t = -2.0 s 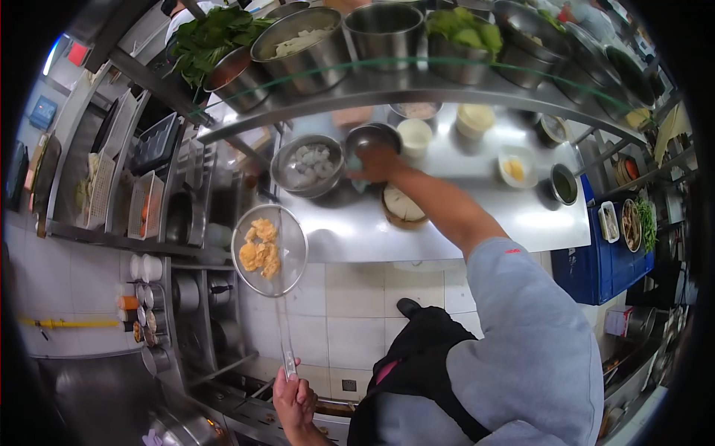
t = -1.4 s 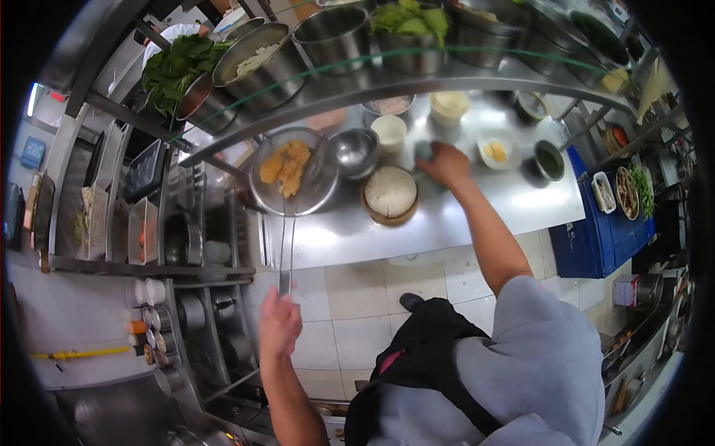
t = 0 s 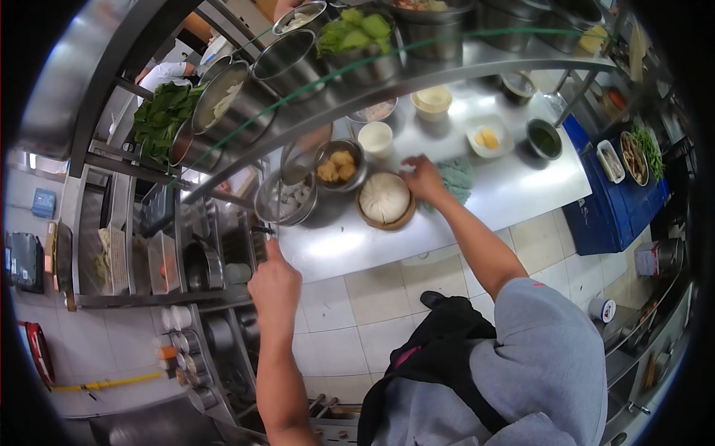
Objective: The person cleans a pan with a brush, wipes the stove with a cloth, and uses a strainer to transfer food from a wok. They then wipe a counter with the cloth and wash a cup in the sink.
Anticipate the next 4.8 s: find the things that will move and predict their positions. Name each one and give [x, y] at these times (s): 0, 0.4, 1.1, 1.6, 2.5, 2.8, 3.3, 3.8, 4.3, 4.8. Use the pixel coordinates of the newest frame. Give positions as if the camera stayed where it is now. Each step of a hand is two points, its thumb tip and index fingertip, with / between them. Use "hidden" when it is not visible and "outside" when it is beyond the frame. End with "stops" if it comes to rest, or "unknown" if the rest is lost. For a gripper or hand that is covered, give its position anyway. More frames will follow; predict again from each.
long-handled wire mesh strainer: [305, 154] [284, 174] [268, 265] [256, 283] outside outside [595, 426] [614, 443] outside outside
left hand: [281, 266]/[274, 247] [290, 285]/[285, 275] [323, 374]/[323, 362] [322, 381]/[323, 369] outside [557, 441]/[557, 443] [601, 401]/[608, 402] [606, 404]/[604, 405] [589, 433]/[591, 428] outside
right hand: [404, 173]/[406, 165] [384, 146]/[385, 141] [351, 126]/[352, 120] [326, 146]/[334, 129] [415, 317]/[421, 312] [396, 354]/[400, 348] [415, 401]/[414, 397] [424, 362]/[425, 356] [429, 373]/[433, 367] [407, 318]/[410, 314]

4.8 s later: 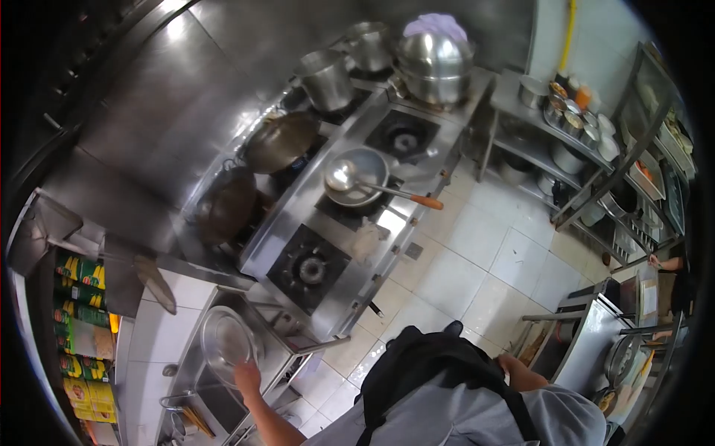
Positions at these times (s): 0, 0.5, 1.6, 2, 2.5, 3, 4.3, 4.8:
left hand: [253, 362]/[250, 360] [411, 280]/[411, 278] [414, 225]/[415, 225] [411, 218]/[415, 224] [421, 226]/[422, 232] [412, 317]/[405, 323] [434, 342]/[427, 339] [429, 329]/[420, 325]
right hand: [494, 355]/[492, 358] [506, 312]/[508, 309] [515, 325]/[513, 328] [497, 364]/[497, 366] [502, 334]/[498, 340] [447, 386]/[444, 392] [530, 386]/[526, 385] [513, 392]/[503, 394]

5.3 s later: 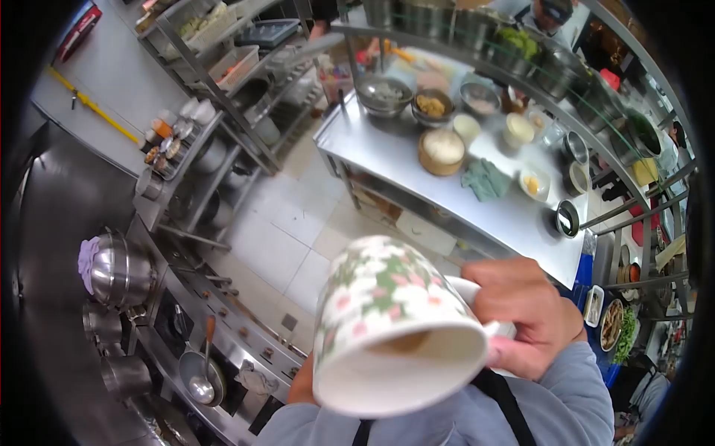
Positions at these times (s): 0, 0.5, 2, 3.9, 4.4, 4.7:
green floral mug: [393, 326] hidden hidden [525, 328] [549, 379] [554, 424]
left hand: [360, 326]/[356, 322] [367, 330]/[362, 327] [377, 311]/[374, 310] [396, 283]/[394, 281] [554, 374]/[546, 370] [554, 417]/[547, 415]

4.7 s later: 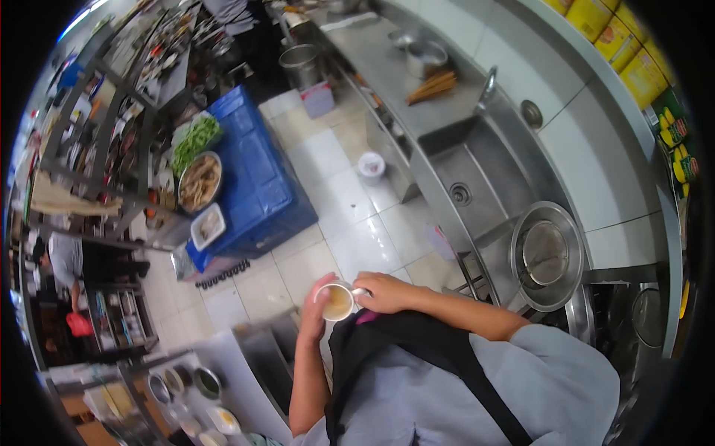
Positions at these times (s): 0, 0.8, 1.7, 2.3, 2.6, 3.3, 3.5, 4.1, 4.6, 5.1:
green floral mug: [335, 301] [466, 177] [469, 145] [464, 133] [465, 143] [477, 150] [473, 145] [471, 140] [474, 145] [478, 151]
left hand: [328, 290]/[333, 276] [438, 142]/[438, 145] [475, 125]/[473, 124] [468, 145]/[472, 141] [464, 151]/[463, 146] [482, 147]/[480, 152] [477, 142]/[477, 146] [482, 143]/[479, 146] [485, 139]/[479, 145] [477, 155]/[481, 157]
right hand: [357, 301]/[358, 293] [473, 187]/[469, 198] [475, 140]/[470, 157] [473, 130]/[471, 145] [470, 134]/[470, 149] [489, 148]/[477, 147] [484, 142]/[471, 146] [487, 135]/[474, 133] [491, 142]/[478, 142] [492, 147]/[478, 144]

